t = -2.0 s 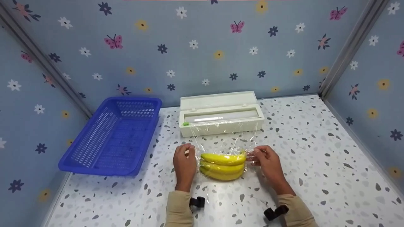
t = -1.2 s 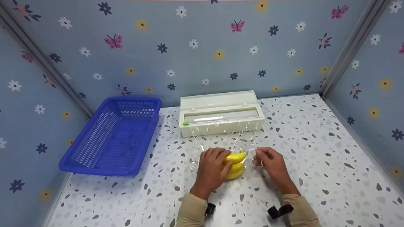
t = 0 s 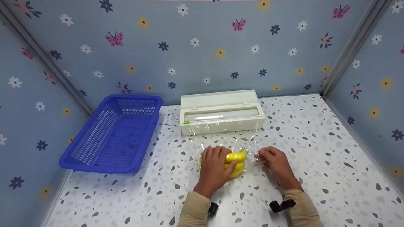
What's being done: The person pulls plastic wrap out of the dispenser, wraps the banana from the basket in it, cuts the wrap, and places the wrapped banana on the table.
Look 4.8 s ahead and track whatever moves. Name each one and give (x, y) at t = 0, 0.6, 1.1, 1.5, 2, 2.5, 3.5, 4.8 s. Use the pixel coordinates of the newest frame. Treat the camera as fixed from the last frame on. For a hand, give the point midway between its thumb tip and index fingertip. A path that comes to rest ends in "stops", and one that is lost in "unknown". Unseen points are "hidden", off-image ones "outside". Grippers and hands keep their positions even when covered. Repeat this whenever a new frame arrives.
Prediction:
left hand: (229, 153) (228, 152) (227, 152) (227, 153) (229, 153) (231, 151) (239, 154) (238, 154)
right hand: (255, 148) (258, 155) (262, 155) (256, 152) (252, 146) (240, 151) (252, 148) (243, 157)

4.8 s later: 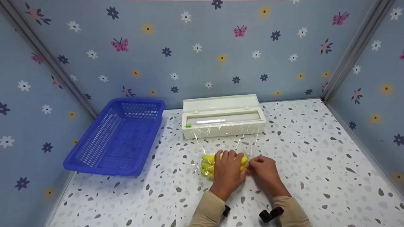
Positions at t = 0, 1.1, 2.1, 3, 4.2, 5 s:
left hand: (239, 158) (238, 157) (238, 158) (239, 158) (238, 158) (228, 155)
right hand: (244, 160) (246, 160) (243, 161) (241, 162) (242, 158) (228, 157)

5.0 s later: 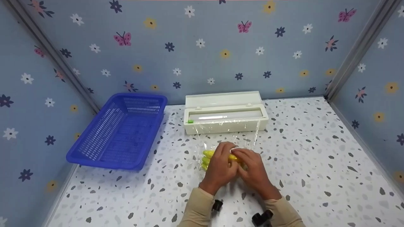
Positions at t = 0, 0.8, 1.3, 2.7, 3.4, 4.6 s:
left hand: (230, 151) (203, 163) (200, 156) (201, 165) (200, 164) (198, 162)

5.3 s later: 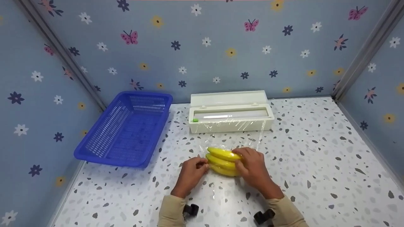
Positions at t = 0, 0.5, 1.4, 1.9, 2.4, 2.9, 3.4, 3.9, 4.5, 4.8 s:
clear plastic wrap sheet: (230, 142) (231, 142) (225, 140) (225, 141) (225, 142) (222, 141) (216, 139) stops
left hand: (204, 161) (203, 160) (204, 159) (203, 158) (202, 155) (199, 152) (190, 133) (188, 117) (193, 118) (193, 116)
right hand: (230, 152) (230, 153) (230, 152) (230, 152) (230, 152) (228, 148) (218, 138) (208, 127) (204, 119) (201, 117)

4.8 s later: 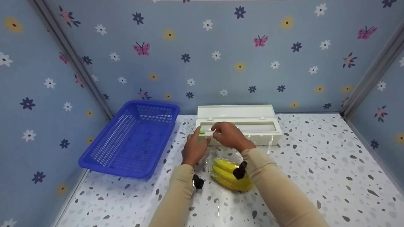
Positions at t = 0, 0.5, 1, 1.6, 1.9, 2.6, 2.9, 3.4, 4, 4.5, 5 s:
green slide cutter: (202, 132) (202, 132) (202, 132) (202, 130) (203, 131) (209, 132) (212, 133) hidden hidden hidden hidden
right hand: (208, 129) (202, 128) (199, 129) (200, 127) (201, 129) (207, 129) (210, 128) (211, 129) (208, 129) (211, 129) (213, 129)

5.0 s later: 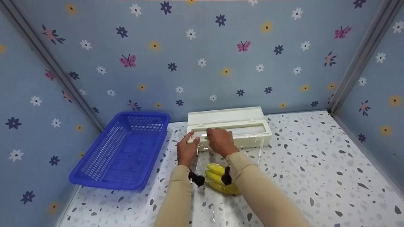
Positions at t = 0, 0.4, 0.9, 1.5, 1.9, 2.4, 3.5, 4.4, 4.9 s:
right hand: (204, 135) (203, 134) (202, 135) (207, 134) (211, 133) (216, 133) (222, 132) (233, 131) (238, 131)

